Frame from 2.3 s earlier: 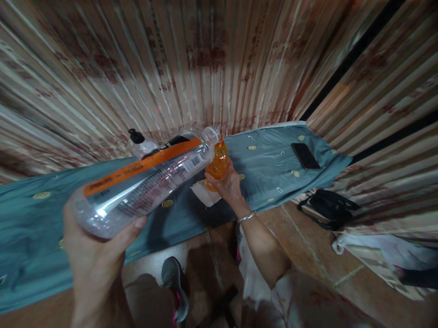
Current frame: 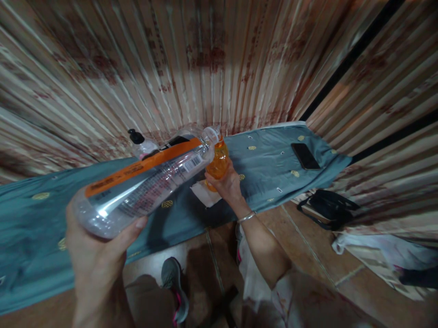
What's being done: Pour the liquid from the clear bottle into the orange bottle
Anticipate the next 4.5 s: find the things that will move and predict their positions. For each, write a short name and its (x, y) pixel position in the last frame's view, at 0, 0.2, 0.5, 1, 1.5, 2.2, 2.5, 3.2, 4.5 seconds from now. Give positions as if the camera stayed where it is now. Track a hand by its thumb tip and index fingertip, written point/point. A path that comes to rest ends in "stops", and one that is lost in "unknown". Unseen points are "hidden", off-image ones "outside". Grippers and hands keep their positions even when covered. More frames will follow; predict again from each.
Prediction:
large clear bottle with orange and black label: hidden hidden hidden (151, 182) (156, 185) (158, 183) (162, 180) (160, 182) (159, 181)

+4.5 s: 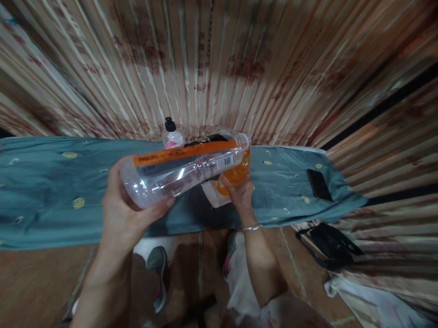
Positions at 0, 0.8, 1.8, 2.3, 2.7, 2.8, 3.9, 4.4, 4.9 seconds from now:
large clear bottle with orange and black label: (185, 169) (186, 168) (190, 168) (195, 169) (198, 171) (196, 171) (176, 166) (169, 161) (156, 163)
left hand: (178, 198)/(139, 157) (179, 196)/(144, 159) (171, 191)/(160, 166) unknown

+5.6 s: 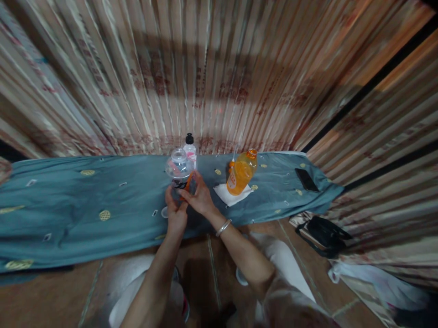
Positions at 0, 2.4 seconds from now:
orange bottle: (242, 172) (221, 175)
left hand: (185, 198)/(170, 185) (231, 189)/(216, 179)
right hand: (175, 191)/(190, 170) (232, 187)/(237, 176)

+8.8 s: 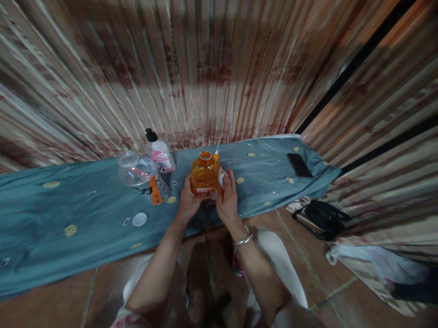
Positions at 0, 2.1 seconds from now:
white paper tissue: (222, 179) (225, 190)
right hand: (220, 188)/(220, 170) (216, 142)/(215, 149)

